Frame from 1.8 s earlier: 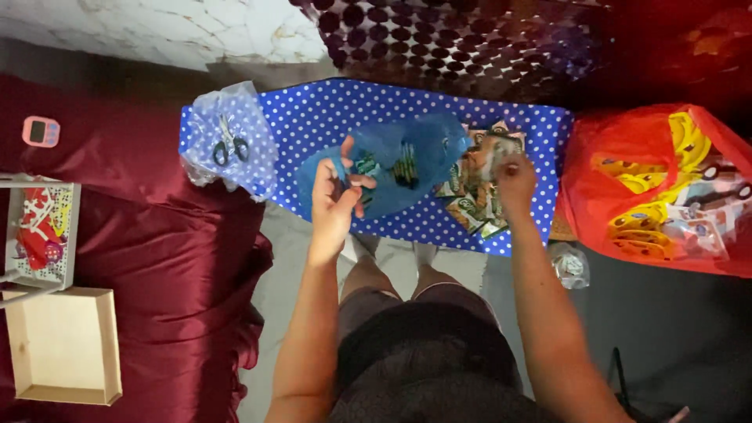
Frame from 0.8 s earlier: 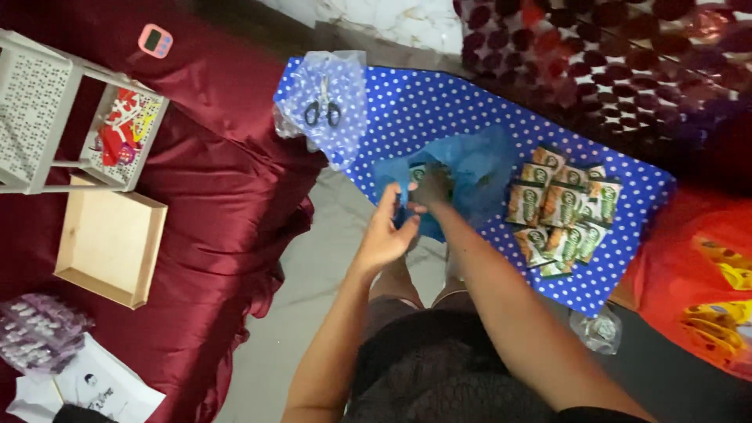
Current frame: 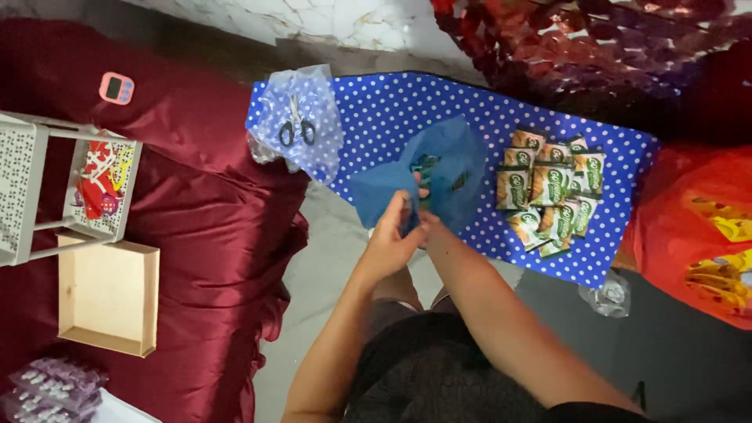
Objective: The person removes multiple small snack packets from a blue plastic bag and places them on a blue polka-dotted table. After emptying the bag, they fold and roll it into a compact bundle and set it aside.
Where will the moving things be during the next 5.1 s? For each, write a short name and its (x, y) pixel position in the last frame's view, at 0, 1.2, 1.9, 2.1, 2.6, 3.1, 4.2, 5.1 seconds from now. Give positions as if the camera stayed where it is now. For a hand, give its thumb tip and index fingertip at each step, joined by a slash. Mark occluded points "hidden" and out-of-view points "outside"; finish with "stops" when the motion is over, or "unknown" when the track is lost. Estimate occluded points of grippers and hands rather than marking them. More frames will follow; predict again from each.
blue plastic bag: (423, 180) (485, 179) (440, 184) (444, 184) (466, 184) (484, 173) (446, 204) (423, 205)
green and white snack packet: hidden hidden hidden hidden (468, 168) (596, 170) (588, 158) (588, 158)
left hand: (423, 229)/(416, 182) (467, 207)/(460, 176) (431, 213)/(422, 190) (433, 215)/(427, 185) (436, 186)/(429, 158) (477, 188)/(470, 159) (431, 252)/(422, 220) (437, 220)/(416, 185)
right hand: (388, 195)/(398, 179) (558, 168)/(580, 147) (419, 180)/(421, 157) (427, 172)/(428, 163) (483, 175)/(484, 152) (597, 175)/(614, 165) (426, 190)/(422, 182) (466, 210)/(466, 189)

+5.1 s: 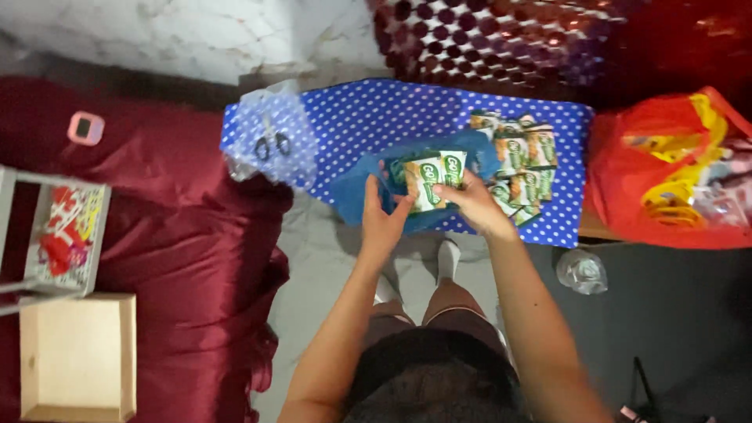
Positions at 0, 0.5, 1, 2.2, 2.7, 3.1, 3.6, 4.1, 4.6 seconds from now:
blue plastic bag: (394, 186) (412, 155) (442, 162) (485, 110) (446, 151) (422, 171) (398, 183) (419, 160) (469, 143)
green and white snack packet: (452, 169) (561, 167) (564, 157) (560, 181) stops
green and white snack packet: (424, 183) (478, 176) (520, 175) (558, 135) (563, 138) (563, 138) (563, 138) (563, 138) hidden
green and white snack packet: hidden hidden hidden hidden hidden hidden hidden (529, 144) (565, 128)
left hand: (408, 198)/(385, 167) (476, 185)/(456, 155) (517, 182)/(495, 157) (479, 114)/(464, 103) (441, 181)/(430, 150) (409, 219)/(406, 174) (392, 212)/(394, 164) (421, 161)/(418, 110) (486, 159)/(489, 110)
right hand: (435, 189)/(434, 172) (554, 176)/(562, 166) (558, 160)/(586, 149) (560, 130)/(569, 110) (472, 158)/(453, 147) (408, 179)/(404, 160) (391, 190)/(390, 180) (550, 159)/(549, 148) (569, 143)/(572, 131)

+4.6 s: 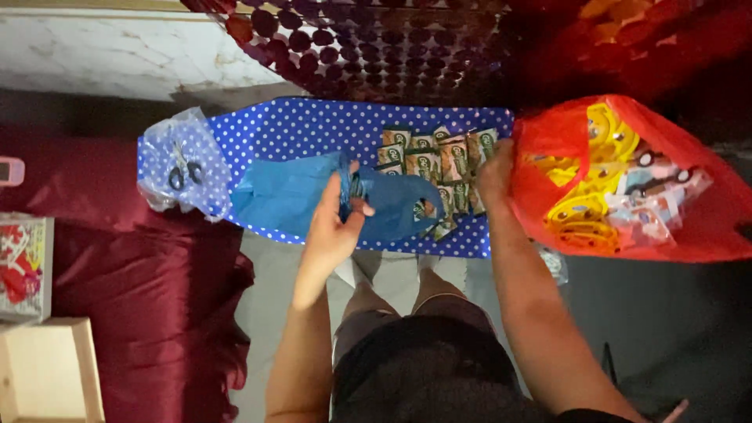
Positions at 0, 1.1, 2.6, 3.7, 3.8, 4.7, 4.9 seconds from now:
blue plastic bag: (335, 197) (305, 222) (340, 212) (234, 247) (234, 245) (264, 214) (275, 211)
green and white snack packet: (483, 147) (479, 171) stops
green and white snack packet: hidden hidden (479, 180) (496, 213) stops
green and white snack packet: hidden hidden hidden hidden hidden (404, 149) (363, 160)
left hand: (357, 211)/(352, 163) (319, 253)/(318, 206) (334, 196)/(319, 157) (215, 285)/(194, 238) (218, 281)/(194, 237) (241, 216)/(221, 178) (251, 216)/(229, 180)
right hand: (494, 159)/(496, 147) (316, 215)/(311, 211) (471, 187)/(478, 187) (280, 209)/(280, 198) (286, 206)/(286, 194) (420, 152)/(437, 133) (404, 171)/(419, 154)

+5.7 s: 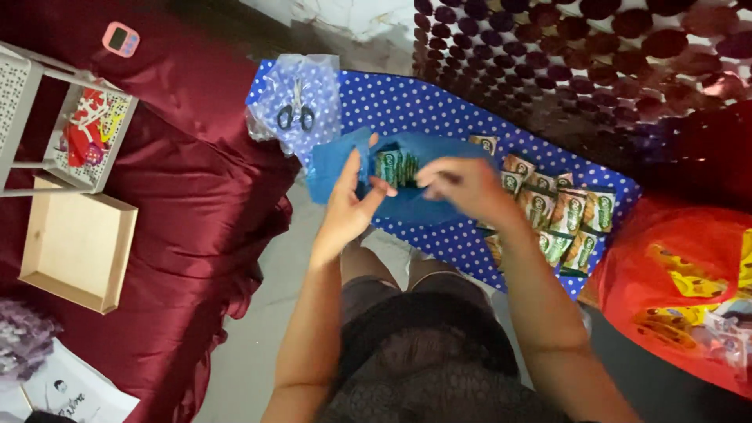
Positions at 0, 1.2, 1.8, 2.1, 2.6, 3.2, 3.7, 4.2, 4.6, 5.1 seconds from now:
blue plastic bag: (394, 176) (426, 148) (427, 162) (400, 165) (389, 163) (395, 175) (431, 190) (416, 194) (404, 182) (405, 178)
green and white snack packet: hidden (565, 161) (528, 166) (510, 168) (482, 172) stops
green and white snack packet: hidden hidden hidden hidden hidden (499, 212) (482, 223) (468, 232) stops
left hand: (383, 187)/(372, 136) (395, 129)/(398, 79) (386, 181)/(396, 133) (374, 186)/(385, 135) (370, 179)/(386, 128) (385, 151)/(382, 101) (404, 190)/(398, 138) (388, 201)/(389, 148) (381, 199)/(384, 140) (386, 188)/(389, 131)
right hand: (435, 179)/(428, 177) (581, 169)/(601, 161) (528, 162)/(529, 153) (424, 169)/(417, 166) (395, 162)/(396, 155) (512, 215)/(531, 209) (491, 206)/(497, 195) (506, 220)/(515, 204) (395, 181)/(390, 178) (397, 168)/(399, 156)

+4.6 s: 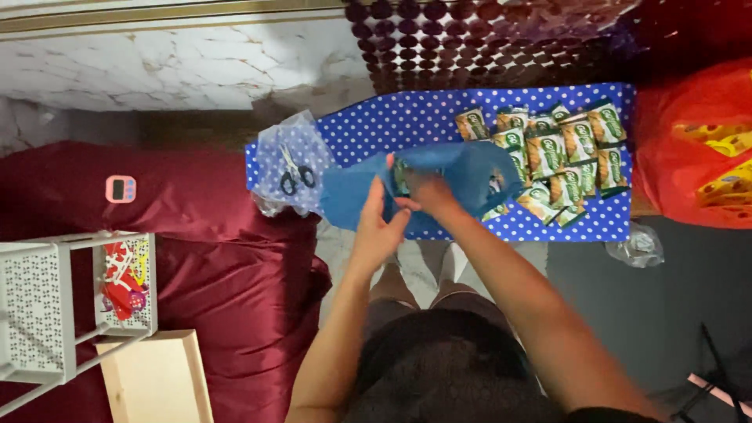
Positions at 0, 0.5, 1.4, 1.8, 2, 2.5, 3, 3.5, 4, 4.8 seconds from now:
blue plastic bag: (421, 186) (420, 182) (464, 181) (453, 186) (451, 188) (437, 191) (398, 186) (417, 169) (438, 168) (410, 162)
green and white snack packet: hidden hidden hidden hidden hidden hidden hidden (554, 103) (507, 142) (507, 142)
left hand: (405, 211)/(385, 156) (406, 200)/(386, 145) (457, 202)/(436, 148) (447, 206)/(422, 154) (439, 208)/(417, 156) (414, 234)/(394, 176) (374, 210)/(349, 149) (410, 167)/(379, 107) (425, 177)/(411, 121) (409, 179)/(392, 121)
right hand: (412, 190)/(406, 190) (408, 178)/(405, 165) (523, 173)/(533, 156) (506, 205)/(501, 192) (549, 184)/(551, 168) (423, 175)/(416, 171) (401, 189)/(395, 173) (567, 110)/(588, 102) (529, 126)/(527, 108) (408, 174)/(405, 166)

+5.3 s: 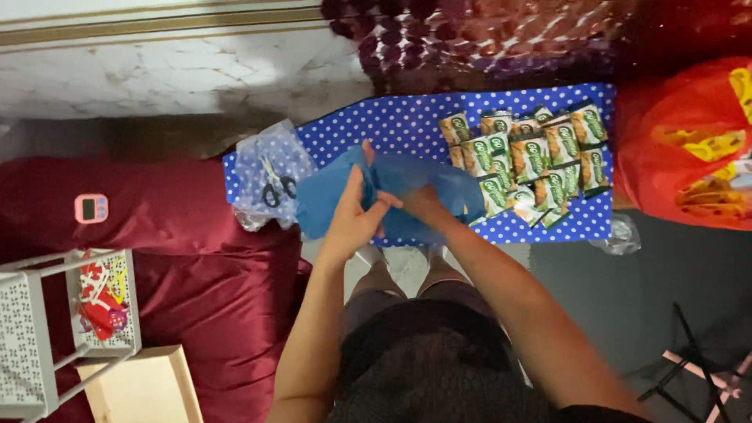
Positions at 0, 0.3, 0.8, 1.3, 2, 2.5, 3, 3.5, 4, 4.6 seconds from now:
blue plastic bag: (388, 194) (390, 195) (420, 193) (404, 200) (387, 208) (422, 184) (439, 188) (400, 201) (386, 200) (418, 189)
green and white snack packet: hidden (450, 176) (502, 157) stops
green and white snack packet: hidden hidden hidden hidden hidden (554, 132) (529, 156) (516, 164) stops
left hand: (382, 202)/(359, 142) (392, 192)/(365, 136) (419, 200)/(393, 140) (400, 216)/(374, 157) (387, 225)/(361, 167) (429, 190)/(406, 131) (445, 206)/(423, 144) (401, 227)/(382, 170) (386, 222)/(371, 164) (434, 176)/(425, 140)
right hand: (384, 200)/(384, 185) (464, 177)/(464, 165) (505, 153)/(515, 134) (425, 206)/(413, 209) (383, 202)/(377, 190) (553, 148)/(560, 140) (531, 159)/(553, 146) (391, 198)/(385, 194) (378, 190)/(374, 186) (568, 165)/(565, 156)

